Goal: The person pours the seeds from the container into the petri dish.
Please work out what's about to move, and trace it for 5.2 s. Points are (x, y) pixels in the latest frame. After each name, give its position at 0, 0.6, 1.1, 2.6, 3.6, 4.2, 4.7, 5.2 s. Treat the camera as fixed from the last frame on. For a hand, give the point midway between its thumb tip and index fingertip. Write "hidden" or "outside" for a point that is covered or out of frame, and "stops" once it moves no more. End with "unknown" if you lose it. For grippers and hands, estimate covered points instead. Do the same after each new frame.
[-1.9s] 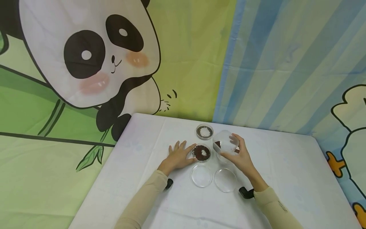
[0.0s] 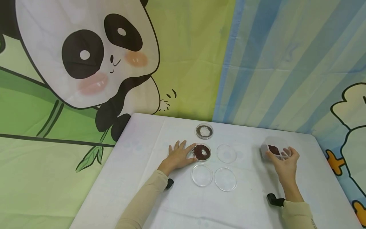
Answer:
clear petri dish lid: (226, 153) (226, 153) (226, 153) (226, 153) (223, 154) (221, 154) (218, 151) (213, 149)
right hand: (279, 150) (280, 153) (281, 151) (232, 155) (226, 154) (223, 154) (218, 151) (211, 148)

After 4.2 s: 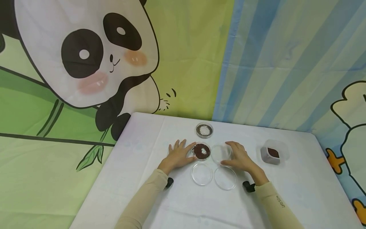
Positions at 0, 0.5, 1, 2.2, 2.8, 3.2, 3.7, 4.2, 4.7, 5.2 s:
clear petri dish lid: (221, 153) (218, 150) (212, 148) (201, 148) stops
right hand: (222, 153) (218, 150) (210, 147) (197, 147) (196, 148) (195, 150) (201, 146) (223, 156) (247, 157) (280, 151)

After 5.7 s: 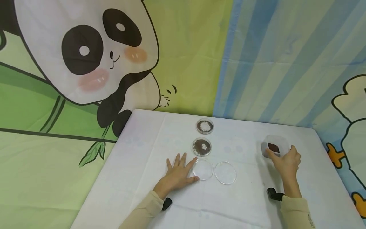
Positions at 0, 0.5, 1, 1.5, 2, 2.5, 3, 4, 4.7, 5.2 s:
clear plastic seed container: (274, 147) (273, 147) (260, 147) (242, 151) (231, 156) (223, 162) (219, 164) (217, 159) stops
right hand: (280, 149) (277, 147) (263, 147) (244, 152) (233, 158) (221, 161) (214, 165) stops

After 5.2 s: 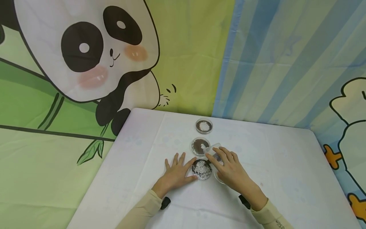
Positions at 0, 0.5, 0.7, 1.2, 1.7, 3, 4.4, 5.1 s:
clear plastic seed container: (217, 158) (216, 158) (217, 158) (217, 159) (217, 163) (236, 146) (272, 144) (271, 145)
right hand: (211, 165) (210, 165) (211, 165) (211, 164) (214, 164) (242, 150) (276, 145) (278, 145)

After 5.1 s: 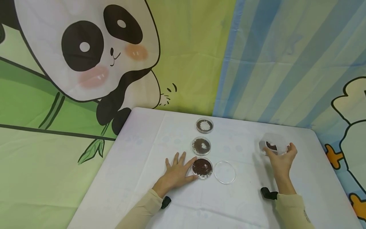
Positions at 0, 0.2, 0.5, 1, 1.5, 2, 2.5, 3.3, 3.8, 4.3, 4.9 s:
clear petri dish lid: (225, 172) (225, 172) (225, 172) (225, 172) (225, 172) (225, 172) (224, 171) (223, 168) (219, 166) (211, 168) (203, 167)
right hand: (279, 145) (279, 143) (267, 142) (243, 152) (231, 168) (228, 174) (226, 173) (224, 168) (216, 166) (206, 167) (200, 167)

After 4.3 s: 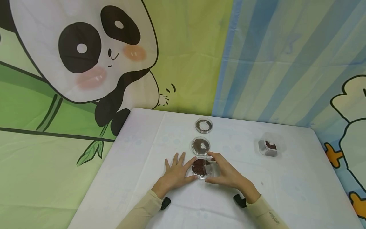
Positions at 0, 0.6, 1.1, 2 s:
clear petri dish lid: (210, 168) (203, 167) (200, 168) hidden
right hand: (205, 167) (199, 167) (196, 168) unknown

